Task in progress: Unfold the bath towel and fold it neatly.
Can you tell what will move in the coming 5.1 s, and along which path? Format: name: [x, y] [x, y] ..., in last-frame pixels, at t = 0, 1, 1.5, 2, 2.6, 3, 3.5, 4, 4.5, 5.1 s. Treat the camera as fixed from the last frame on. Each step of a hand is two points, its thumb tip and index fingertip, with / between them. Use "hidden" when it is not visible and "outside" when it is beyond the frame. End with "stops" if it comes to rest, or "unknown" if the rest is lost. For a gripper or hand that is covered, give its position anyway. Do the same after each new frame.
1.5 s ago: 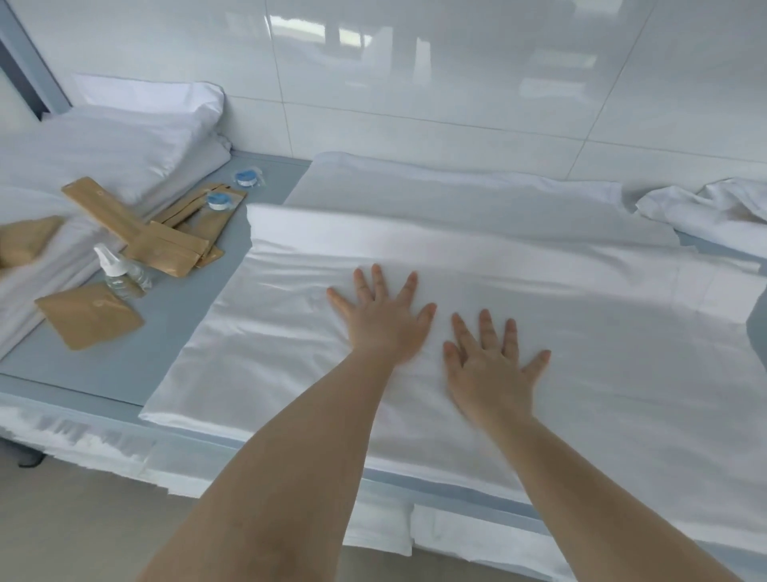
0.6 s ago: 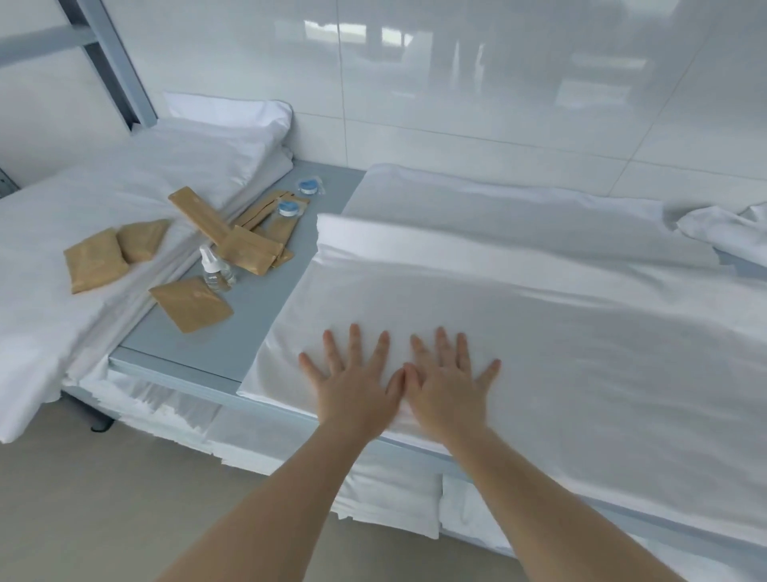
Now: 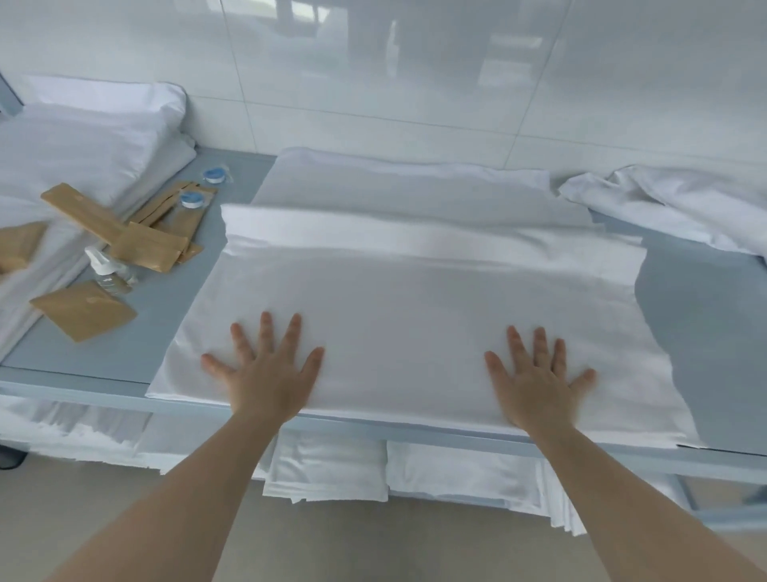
white bath towel: [419, 294] [432, 314] [464, 376] outside [536, 415] [496, 320] [433, 281] [416, 294] [406, 297] [418, 307]
left hand: [314, 346]/[292, 313] [289, 435]/[331, 404] [254, 547]/[280, 524] outside [329, 270]/[273, 282] [365, 174]/[302, 202] [354, 192]/[320, 190] [323, 209]/[319, 204] [391, 233]/[392, 227] [311, 242]/[303, 221]
right hand: [494, 356]/[515, 327] [568, 471]/[520, 421] [696, 545]/[672, 515] outside outside [655, 198]/[689, 234] [515, 195]/[536, 204] [506, 224]/[512, 227] [398, 232]/[393, 233] [384, 244]/[386, 238]

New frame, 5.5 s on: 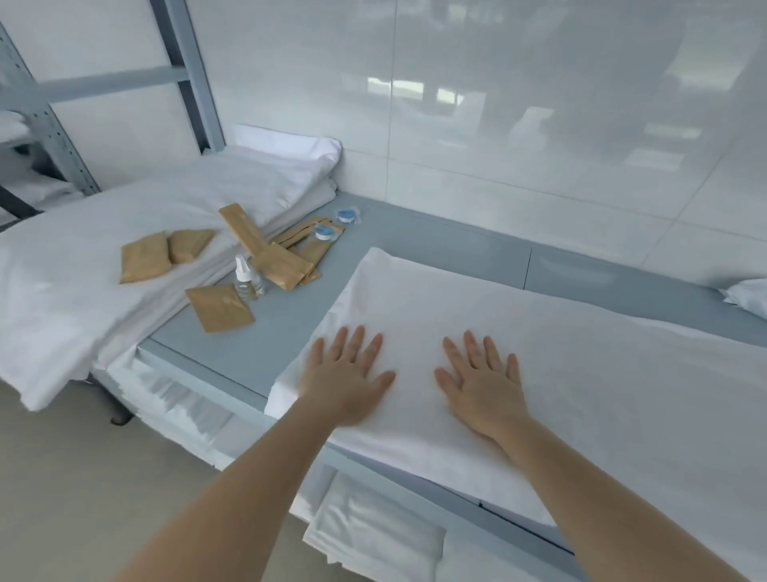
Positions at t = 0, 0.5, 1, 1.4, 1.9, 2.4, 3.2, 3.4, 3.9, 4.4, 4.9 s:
white bath towel: [527, 396] [550, 410] [575, 411] [562, 404] [585, 413] [594, 425] [548, 419] [549, 420] [566, 428] [603, 438] [658, 451]
left hand: [389, 370]/[378, 332] [375, 404]/[370, 366] [438, 414]/[409, 366] [650, 502]/[604, 430] outside/[758, 520] [731, 512]/[713, 462] [598, 343]/[586, 329] [624, 353]/[595, 317] [642, 388]/[621, 347] [600, 463]/[546, 401] [606, 454]/[585, 390]
right hand: [441, 368]/[447, 336] [400, 415]/[403, 376] [624, 469]/[639, 429] outside outside outside/[736, 493] [650, 351]/[646, 328] [702, 358]/[707, 340] [672, 443]/[673, 400] [676, 479]/[664, 424] [686, 496]/[695, 449]

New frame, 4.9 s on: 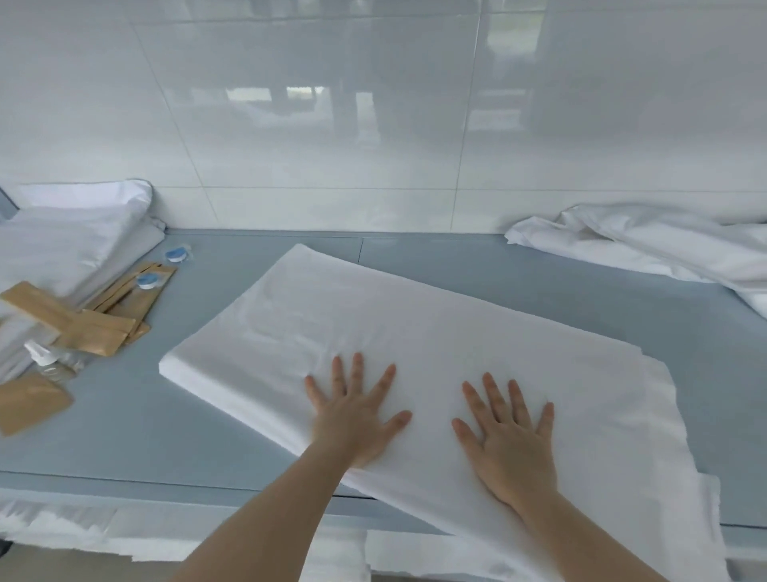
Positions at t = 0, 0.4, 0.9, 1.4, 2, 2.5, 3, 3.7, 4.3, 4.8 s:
white bath towel: [443, 390] [464, 390] [461, 399] [445, 415] [435, 409] [431, 391] [432, 412] [432, 421] [427, 447] [414, 468]
left hand: [407, 407]/[390, 359] [406, 391]/[411, 349] [396, 378]/[413, 351] [388, 349]/[384, 317] [388, 408]/[363, 363] [387, 368]/[368, 330] [378, 369]/[373, 344] [308, 549]/[304, 504] [305, 578]/[312, 536] outside/[333, 517]
right hand: [462, 418]/[470, 377] [446, 386]/[444, 346] [428, 403]/[434, 354] [409, 412]/[437, 370] [404, 406]/[435, 368] [399, 367]/[428, 337] [451, 436]/[474, 394] [407, 502]/[414, 450] outside/[324, 568] [377, 580]/[332, 524]

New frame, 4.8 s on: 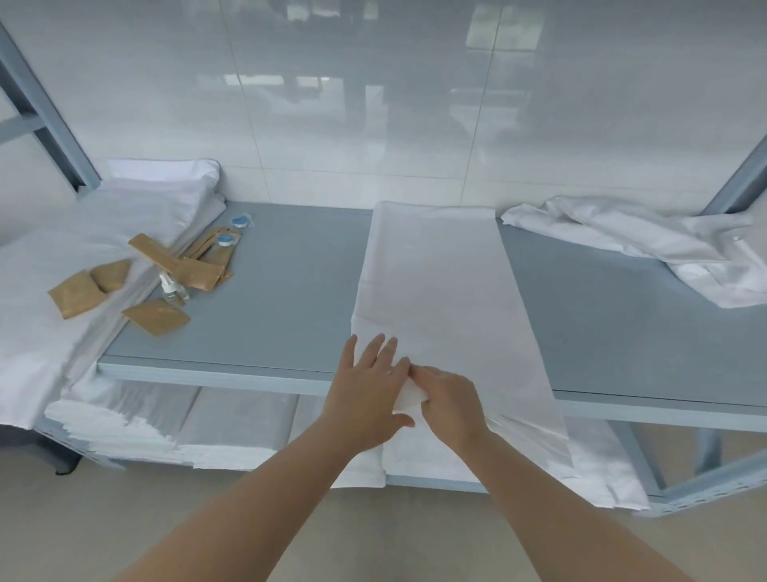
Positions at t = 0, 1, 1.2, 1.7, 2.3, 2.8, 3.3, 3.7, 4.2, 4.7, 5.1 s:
white bath towel: [449, 330] [457, 338] [465, 367] [498, 373] [487, 368] [477, 347] [474, 338] [482, 329] [451, 312] [439, 281] [429, 300]
left hand: [412, 414]/[402, 357] [362, 326]/[390, 313] [352, 315]/[382, 303] [413, 322]/[439, 320] [389, 332]/[400, 347] [399, 282]/[421, 299] [348, 286]/[370, 269] [402, 403]/[387, 315] [341, 295]/[336, 284] [369, 237]/[358, 233] [366, 251]/[368, 256]
right hand: [427, 388]/[401, 362] [603, 434]/[578, 417] [654, 435]/[633, 432] [506, 411]/[497, 376] [480, 385]/[491, 339] [536, 414]/[547, 389] [612, 355]/[590, 346] [585, 293]/[570, 294] [529, 247]/[535, 241] [513, 221]/[521, 221] [500, 267]/[500, 266]

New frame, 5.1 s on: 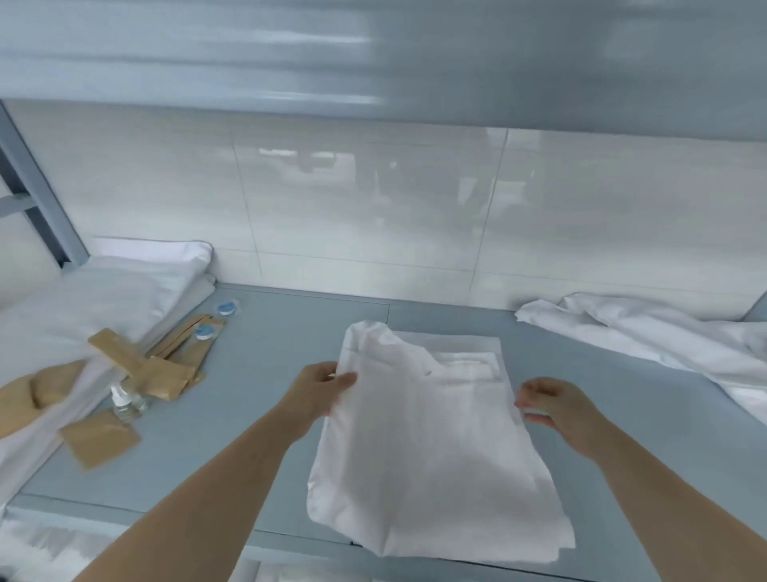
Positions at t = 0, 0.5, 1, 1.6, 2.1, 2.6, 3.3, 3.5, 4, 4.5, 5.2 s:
white bath towel: [431, 444] [434, 431] [432, 423] [438, 420] [437, 409] [426, 423] [425, 442] stops
left hand: [354, 378]/[357, 381] [379, 363]/[395, 355] [342, 337]/[359, 334] [362, 364]/[365, 363] [344, 394]/[345, 414] [325, 421]/[329, 438] [313, 465]/[307, 477] [313, 468]/[308, 485] [371, 450]/[362, 414] [365, 416]/[361, 412] [378, 390]/[378, 363]
right hand: [519, 398]/[520, 399] [481, 405]/[510, 376] [514, 379]/[510, 370] [503, 383]/[501, 380] [517, 431]/[516, 442] [522, 469]/[522, 469] [531, 489]/[534, 503] [531, 500]/[539, 510] [405, 472]/[400, 438] [409, 409]/[410, 382] [443, 374]/[449, 359]

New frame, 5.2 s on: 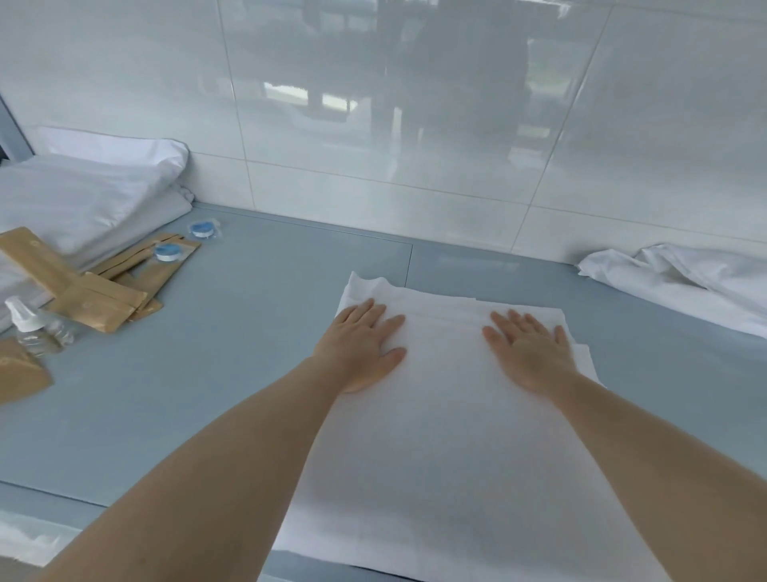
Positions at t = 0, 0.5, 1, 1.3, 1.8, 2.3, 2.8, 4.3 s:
white bath towel: [461, 426] [482, 442] [439, 383] [435, 383] [447, 385] [453, 385] [438, 391] [409, 390]
left hand: [400, 343]/[401, 308] [395, 357]/[384, 318] [400, 397]/[366, 343] [405, 408]/[374, 362] [450, 541]/[465, 472] [415, 422]/[469, 387] [317, 475]/[350, 412] [350, 385]/[290, 354]
right hand: [490, 330]/[495, 312] [427, 433]/[456, 391] [439, 380]/[432, 342] [429, 459]/[442, 403] [504, 581]/[518, 497] [603, 551]/[535, 452] [576, 544]/[523, 457] [408, 479]/[411, 420]

